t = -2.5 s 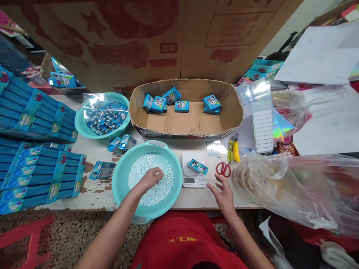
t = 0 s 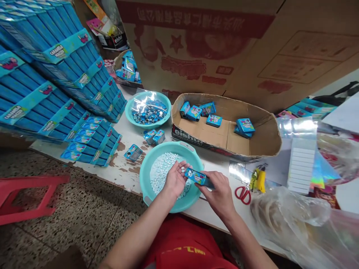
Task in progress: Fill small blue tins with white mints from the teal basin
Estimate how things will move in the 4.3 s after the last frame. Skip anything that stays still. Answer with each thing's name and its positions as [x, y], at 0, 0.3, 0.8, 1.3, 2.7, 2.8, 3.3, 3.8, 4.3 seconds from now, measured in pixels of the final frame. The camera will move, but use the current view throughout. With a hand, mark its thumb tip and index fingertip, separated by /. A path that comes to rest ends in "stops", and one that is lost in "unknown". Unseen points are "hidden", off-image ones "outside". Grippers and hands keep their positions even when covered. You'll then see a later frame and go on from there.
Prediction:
small blue tin: [197, 177] [195, 176] [198, 177] [217, 176] [223, 176] stops
left hand: [179, 160]/[185, 162] [184, 161]/[187, 162] [189, 168]/[188, 166] [182, 174]/[183, 171] [191, 170]/[192, 166] [199, 167]/[200, 164] [170, 192]/[172, 194] [170, 193]/[172, 194] [209, 176]/[209, 179]
right hand: [198, 180]/[200, 173] [196, 179]/[199, 173] [199, 180]/[201, 174] [218, 181]/[221, 175] [218, 211]/[216, 209] [220, 211]/[218, 210] [223, 213]/[221, 212] [223, 214]/[221, 212] [228, 214]/[225, 213]

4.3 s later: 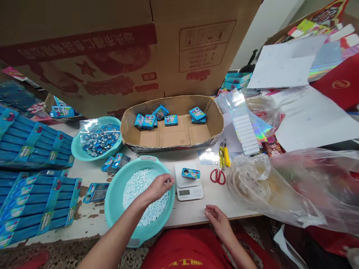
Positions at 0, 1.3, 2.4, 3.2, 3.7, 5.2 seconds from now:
small blue tin: [191, 173] [191, 173] [81, 219] [95, 195] stops
small blue tin: [197, 114] [197, 114] [197, 114] [196, 115] [200, 149] [174, 197]
left hand: [172, 183]/[174, 185] [147, 210]/[149, 207] [83, 216]/[78, 209] [99, 199]/[93, 193] [120, 220]/[113, 216] [127, 204]/[124, 193]
right hand: [205, 210]/[206, 208] [205, 183]/[206, 181] [189, 192]/[192, 186] [188, 117]/[196, 112] [190, 161]/[188, 166] [169, 200]/[169, 196]

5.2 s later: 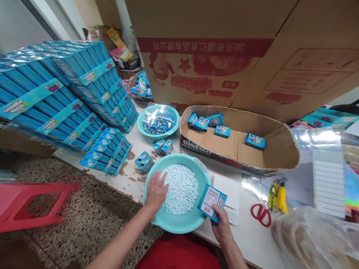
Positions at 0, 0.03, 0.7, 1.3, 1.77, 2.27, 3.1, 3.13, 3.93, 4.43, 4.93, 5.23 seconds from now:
small blue tin: [213, 203] [213, 202] [211, 193] [206, 200] [194, 195] [183, 197] [187, 192] [187, 193] [195, 192] [199, 191] [196, 189] [186, 196]
handful of white mints: hidden hidden hidden [174, 190] [173, 183] [167, 186] [176, 185] [178, 186] hidden hidden hidden [175, 188]
left hand: [167, 183]/[167, 173] [173, 182]/[174, 172] [194, 209]/[193, 207] [174, 178]/[177, 181] [173, 171]/[175, 176] [167, 171]/[168, 176] [174, 167]/[176, 171] [176, 167]/[177, 171] unknown
right hand: [213, 203]/[210, 200] [213, 203]/[210, 199] [214, 194]/[210, 190] [204, 202]/[206, 196] [190, 199]/[195, 191] [174, 204]/[181, 192] [180, 195]/[183, 186] [180, 194]/[183, 186] unknown

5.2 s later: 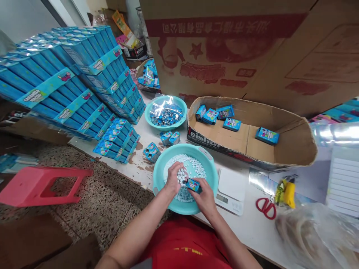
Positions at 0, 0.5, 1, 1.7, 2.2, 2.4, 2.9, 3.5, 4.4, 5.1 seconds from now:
small blue tin: [192, 185] [193, 184] [197, 185] [198, 187] [196, 183] [209, 186] [239, 185] [239, 185] [239, 185] [244, 188]
handful of white mints: [182, 176] [184, 174] [190, 177] [193, 177] hidden hidden hidden hidden [185, 186] [188, 179]
left hand: [182, 164]/[181, 169] [184, 158]/[185, 164] [190, 158]/[189, 163] [195, 159]/[193, 163] [195, 157]/[191, 161] [188, 160]/[187, 162] [184, 183]/[184, 179] [194, 195]/[195, 190] [192, 179]/[189, 180] [189, 163]/[187, 173]
right hand: [189, 187]/[192, 180] [188, 186]/[191, 178] [191, 186]/[194, 178] [195, 188]/[198, 180] [194, 184]/[197, 176] [209, 192]/[213, 181] [239, 190]/[245, 183] [259, 218]/[259, 215] [251, 202]/[251, 199] [240, 191]/[246, 185]

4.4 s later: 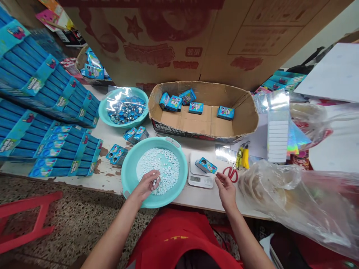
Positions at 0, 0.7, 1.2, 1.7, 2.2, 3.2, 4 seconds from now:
small blue tin: [206, 166] [206, 168] [169, 182] [168, 181] [168, 179] [206, 163] [206, 163]
handful of white mints: [154, 182] [155, 176] [153, 179] [154, 175] [154, 174] hidden [157, 183]
left hand: [160, 174]/[159, 176] [154, 159]/[155, 170] [146, 160]/[154, 174] [146, 158]/[152, 170] [145, 156]/[152, 168] [166, 189]/[168, 187] [161, 178]/[161, 174]
right hand: [216, 177]/[217, 174] [202, 172]/[207, 165] [167, 186]/[167, 179] [166, 185]/[167, 176] [165, 183]/[167, 174] [220, 178]/[225, 171] [214, 199]/[215, 195]

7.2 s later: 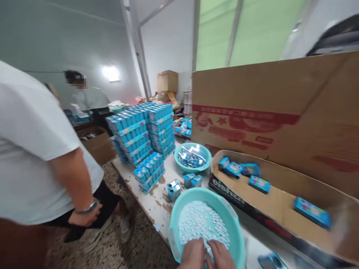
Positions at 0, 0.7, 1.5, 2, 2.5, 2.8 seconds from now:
handful of white mints: hidden hidden [200, 233] [211, 239] [214, 236] [215, 242]
left hand: [203, 245]/[204, 246] [202, 243]/[201, 244] [200, 220]/[202, 224] [213, 230]/[214, 229] [218, 229]/[216, 227] [221, 235]/[218, 231]

